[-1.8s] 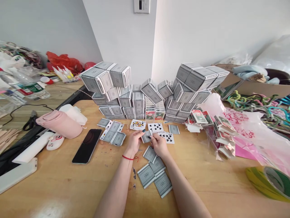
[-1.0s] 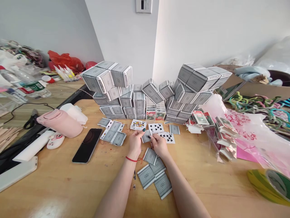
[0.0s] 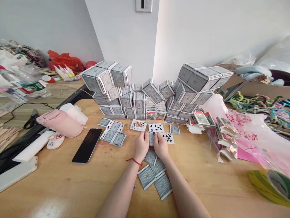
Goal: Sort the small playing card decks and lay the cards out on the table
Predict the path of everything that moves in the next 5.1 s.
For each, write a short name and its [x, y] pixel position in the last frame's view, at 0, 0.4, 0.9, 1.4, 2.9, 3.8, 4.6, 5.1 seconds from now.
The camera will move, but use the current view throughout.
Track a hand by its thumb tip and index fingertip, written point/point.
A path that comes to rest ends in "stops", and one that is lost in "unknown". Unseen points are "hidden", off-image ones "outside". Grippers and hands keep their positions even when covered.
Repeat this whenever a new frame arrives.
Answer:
folded gray-backed playing card: [151, 139] [150, 140] [146, 151] stops
ten of spades playing card: [168, 138] [168, 138] [161, 138] [161, 141] [157, 135] [154, 136] [153, 137] [153, 138]
left hand: [148, 133]/[149, 139] [148, 133]/[148, 136] [146, 135]/[148, 131] [145, 140]/[151, 137] [149, 134]/[149, 135] [147, 134]/[147, 135] [147, 134]/[148, 138] [148, 135]/[147, 140]
right hand: [155, 135]/[156, 141] [155, 136]/[155, 142] [169, 134]/[169, 134] [162, 143]/[167, 136] [163, 137]/[163, 131] [159, 136]/[157, 136] [158, 135]/[158, 139] [158, 135]/[159, 140]

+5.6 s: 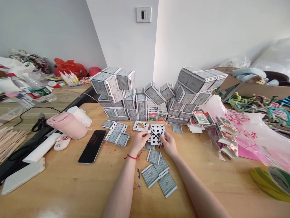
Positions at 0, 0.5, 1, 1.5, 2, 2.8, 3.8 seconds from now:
left hand: [151, 135]/[149, 140] [151, 136]/[151, 139] [152, 137]/[153, 138] [156, 138]/[157, 137] [156, 137]/[155, 140] [155, 136]/[152, 140] [152, 133]/[152, 141]

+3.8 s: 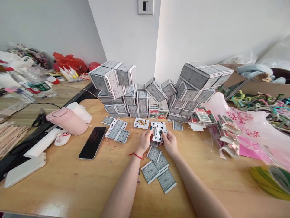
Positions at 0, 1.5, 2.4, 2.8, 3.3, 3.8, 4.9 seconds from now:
ten of spades playing card: [158, 134] [156, 134] [161, 137] [162, 137] [155, 130] [157, 131] [156, 133]
left hand: [153, 130]/[152, 138] [152, 131]/[152, 134] [159, 136]/[158, 140] [160, 137]/[159, 141] [150, 131]/[151, 135] stops

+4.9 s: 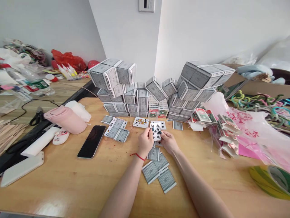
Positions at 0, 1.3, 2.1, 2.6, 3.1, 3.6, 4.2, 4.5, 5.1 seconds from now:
left hand: [151, 131]/[153, 136] [156, 130]/[154, 128] [150, 130]/[152, 126] [151, 131]/[154, 126] [151, 131]/[154, 127] [151, 132]/[153, 128] [151, 132]/[153, 128] [152, 132]/[153, 128] [150, 132]/[152, 130]
right hand: [161, 133]/[160, 137] [156, 137]/[156, 141] [158, 134]/[158, 134] [158, 134]/[159, 131] [158, 134]/[159, 131] [159, 134]/[159, 129] [159, 135]/[158, 130] stops

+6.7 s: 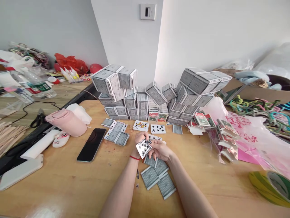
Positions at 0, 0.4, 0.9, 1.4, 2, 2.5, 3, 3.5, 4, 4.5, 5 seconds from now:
ten of spades playing card: [145, 148] [148, 136] [148, 133] [147, 134] [148, 133] [153, 136] [151, 140] [152, 135] [149, 137] [150, 136] [151, 137]
left hand: [148, 137]/[146, 143] [142, 127]/[151, 130] [155, 136]/[151, 132] [154, 135]/[151, 133] [150, 131]/[148, 130] [151, 132]/[150, 137] [151, 132]/[150, 135] [146, 131]/[149, 134] [145, 134]/[148, 134] [146, 134]/[148, 134] [148, 135]/[150, 133]
right hand: [149, 144]/[148, 147] [153, 137]/[150, 138] [151, 138]/[150, 142] [151, 138]/[150, 142] [153, 136]/[151, 139] [157, 134]/[155, 132] [155, 136]/[153, 134] [156, 134]/[157, 131] [154, 135]/[155, 134] stops

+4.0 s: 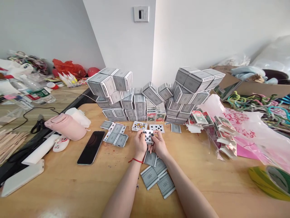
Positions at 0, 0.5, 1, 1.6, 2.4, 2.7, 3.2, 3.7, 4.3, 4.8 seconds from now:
ten of spades playing card: [148, 137] [149, 137] [150, 137] [150, 140] [150, 141] [150, 140] [150, 141] stops
left hand: [144, 134]/[146, 135] [144, 135]/[147, 134] [147, 135]/[149, 133] [146, 135]/[149, 135] [148, 133]/[149, 137] [148, 132]/[151, 133] [150, 133]/[150, 136] [149, 134]/[151, 138] [148, 133]/[148, 140] [150, 134]/[149, 140]
right hand: [152, 135]/[153, 134] [153, 134]/[151, 133] [154, 135]/[152, 132] [153, 136]/[154, 135] [151, 136]/[150, 138] [152, 135]/[150, 136] [151, 136]/[151, 139] [150, 136]/[150, 142] [151, 137]/[154, 144] [151, 139]/[152, 141]

